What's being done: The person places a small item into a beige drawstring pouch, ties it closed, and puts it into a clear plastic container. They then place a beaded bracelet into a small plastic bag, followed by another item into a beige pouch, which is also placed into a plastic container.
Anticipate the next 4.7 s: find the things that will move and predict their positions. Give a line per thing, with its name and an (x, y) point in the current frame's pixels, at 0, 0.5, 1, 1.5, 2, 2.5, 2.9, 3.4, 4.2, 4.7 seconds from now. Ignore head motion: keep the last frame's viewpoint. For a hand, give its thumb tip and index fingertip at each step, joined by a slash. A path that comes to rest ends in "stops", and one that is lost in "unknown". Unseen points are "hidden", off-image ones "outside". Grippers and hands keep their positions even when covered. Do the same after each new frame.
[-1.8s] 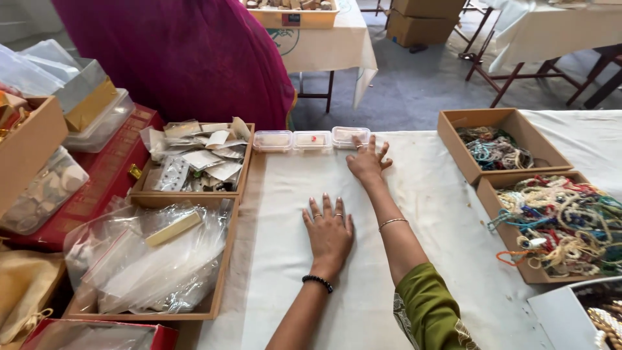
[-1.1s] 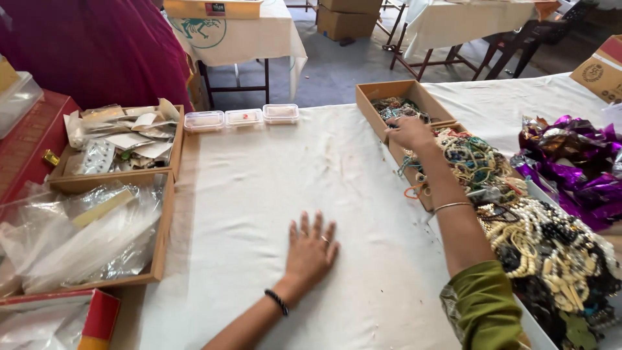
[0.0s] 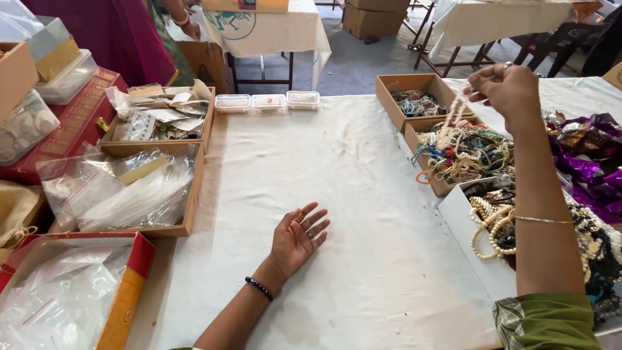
pale pink bead strand: (453, 117) (344, 178) (333, 203) (331, 243) (327, 225) (318, 231) (316, 228) (325, 222) (345, 224) (341, 223)
left hand: (299, 209)/(315, 204) (304, 212)/(327, 210) (278, 212)/(294, 196) (326, 240)/(339, 255) (328, 237)/(329, 223) (324, 238)/(325, 239) (319, 232)/(320, 229) (323, 231)/(320, 221) (61, 251)/(70, 245) (2, 239)/(12, 240)
right hand: (470, 77)/(472, 78) (359, 147)/(357, 147) (364, 198)/(366, 185) (348, 210)/(343, 207) (335, 218)/(332, 214) (331, 235)/(314, 217) (327, 234)/(320, 219) (327, 230)/(321, 214) (345, 217)/(340, 215) (342, 215)/(337, 213)

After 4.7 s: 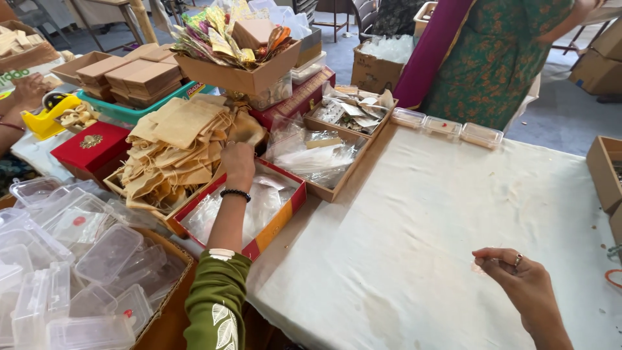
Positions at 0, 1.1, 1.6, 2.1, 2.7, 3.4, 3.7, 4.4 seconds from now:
pale pink bead strand: (480, 266) (480, 272) (468, 280) (470, 279) (467, 281) (467, 283) hidden hidden
small clear zip bag: hidden (464, 247) (455, 259) (454, 255) (448, 257) (448, 256) (443, 253) (447, 257)
left hand: (244, 152)/(247, 155) (451, 237)/(450, 234) (436, 257)/(442, 252) (428, 256)/(441, 240) (426, 252)/(435, 243) (426, 252)/(437, 231) (444, 255)/(438, 249) (440, 269)/(440, 263)
right hand: (486, 260)/(480, 255) (455, 271)/(462, 263) (462, 263)/(457, 266) (465, 267)/(459, 265) (461, 270)/(459, 273) (458, 269)/(456, 269) (443, 260)/(451, 265) (447, 265)/(453, 260)

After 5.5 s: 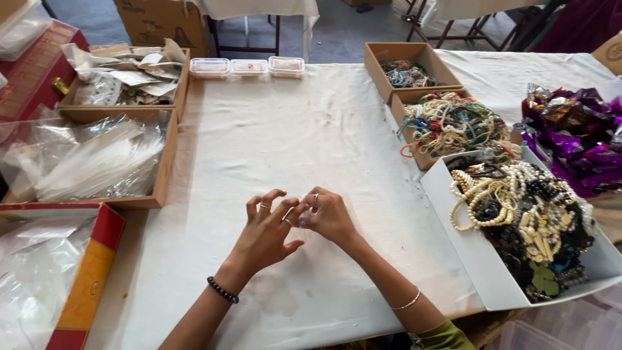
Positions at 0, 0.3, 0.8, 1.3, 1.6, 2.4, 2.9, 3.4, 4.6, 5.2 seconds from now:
pale pink bead strand: (304, 220) (304, 222) (307, 210) (323, 197) (313, 195) (295, 213) (295, 214) (283, 217) (300, 213) (295, 215)
small clear zip bag: (298, 217) (300, 220) (302, 224) (291, 211) (295, 213) (291, 216) (292, 217) (282, 215) (298, 210) (294, 211)
left hand: (300, 243)/(302, 205) (300, 235)/(303, 203) (304, 237)/(308, 211) (303, 224)/(291, 195) (308, 230)/(297, 198) (309, 229)/(296, 201) (310, 229)/(298, 199) (299, 216)/(280, 189) (293, 208)/(294, 202) (284, 200)/(290, 200)
right hand: (295, 220)/(301, 208) (295, 223)/(297, 205) (296, 219)/(292, 189) (320, 200)/(309, 192) (315, 192)/(313, 183) (301, 213)/(298, 207) (300, 209)/(294, 200) (295, 215)/(293, 205) (302, 203)/(304, 201) (306, 197)/(301, 199)

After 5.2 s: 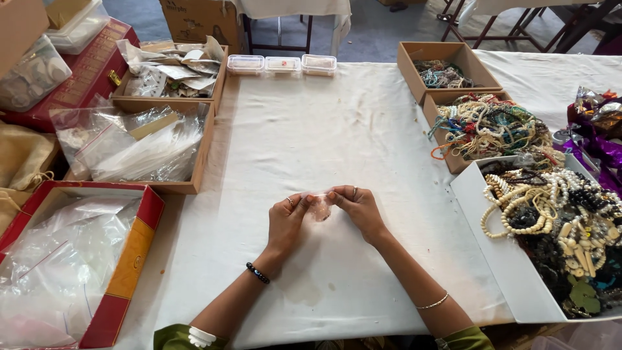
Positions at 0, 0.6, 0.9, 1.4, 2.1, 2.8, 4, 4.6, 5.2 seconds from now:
pale pink bead strand: (320, 211) (321, 202) (320, 202) (322, 203) (322, 211) (317, 212) (314, 209) (330, 192) (324, 193)
small clear zip bag: (319, 207) (319, 198) (318, 198) (320, 199) (320, 207) (315, 211) (313, 209) (328, 192) (322, 193)
left hand: (311, 195)/(316, 196) (315, 206)/(315, 190) (313, 204)/(316, 191) (315, 203)/(314, 189) (313, 202)/(319, 196) (308, 201)/(316, 198) (300, 205)/(303, 181) (103, 246)/(84, 229) outside
right hand: (331, 194)/(326, 196) (334, 195)/(333, 187) (333, 195)/(332, 187) (333, 197)/(330, 189) (330, 202)/(325, 194) (330, 205)/(321, 200) (327, 210)/(321, 198) (341, 187)/(337, 178) (334, 189)/(332, 182)

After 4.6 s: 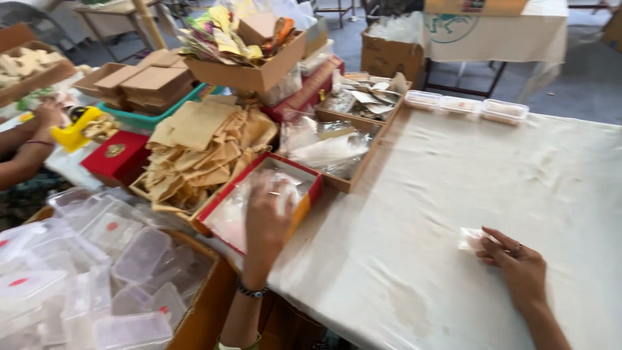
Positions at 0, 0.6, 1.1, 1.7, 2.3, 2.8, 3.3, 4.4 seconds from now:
pale pink bead strand: (473, 240) (465, 238) (465, 241) (467, 240) (486, 239) (486, 240) (487, 240) (496, 242)
small clear zip bag: (471, 239) (464, 237) (463, 240) (465, 239) (484, 238) (484, 239) (485, 239) (494, 239)
small translucent plastic bag: hidden hidden hidden hidden hidden (192, 135) (257, 147) hidden
left hand: (290, 196)/(284, 181) (164, 216)/(150, 192) (202, 149)/(188, 132) (329, 128)/(335, 122) (338, 132)/(338, 128) (181, 127)/(189, 125) (268, 169)/(265, 169) (457, 253)/(448, 252)
right hand: (489, 241)/(488, 230) (479, 239)/(479, 232) (479, 242)/(479, 235) (481, 240)/(480, 233) (500, 239)/(501, 233) (499, 238)/(501, 234) (500, 239)/(502, 235) (518, 251)/(512, 241)

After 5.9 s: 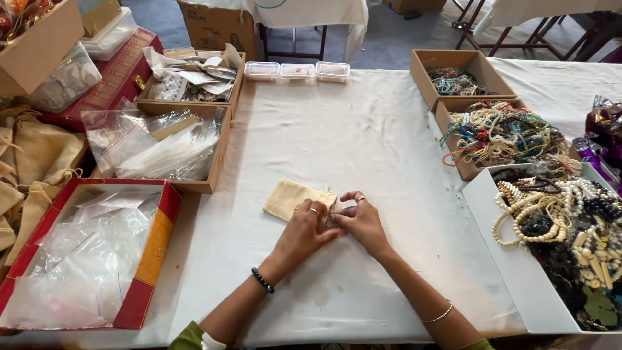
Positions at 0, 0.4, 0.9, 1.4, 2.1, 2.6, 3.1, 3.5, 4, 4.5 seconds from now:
beige drawstring pouch: (298, 202) (299, 199) (320, 205) (344, 211) (334, 205) (333, 195) stops
left hand: (337, 226)/(325, 211) (317, 226)/(314, 221) (310, 201)/(313, 195) (334, 221)/(334, 213) (319, 207)/(324, 211) (304, 205)/(309, 203) (311, 219)/(307, 212) (319, 227)/(311, 212) (320, 217)/(310, 214) (311, 214)/(306, 212)
right hand: (335, 215)/(342, 201) (349, 208)/(338, 206) (349, 199)/(351, 193) (366, 188)/(370, 184) (358, 200)/(366, 213) (368, 209)/(357, 202) (372, 212)/(370, 203) (359, 222)/(359, 211) (358, 226)/(356, 206) (323, 265)/(324, 209)

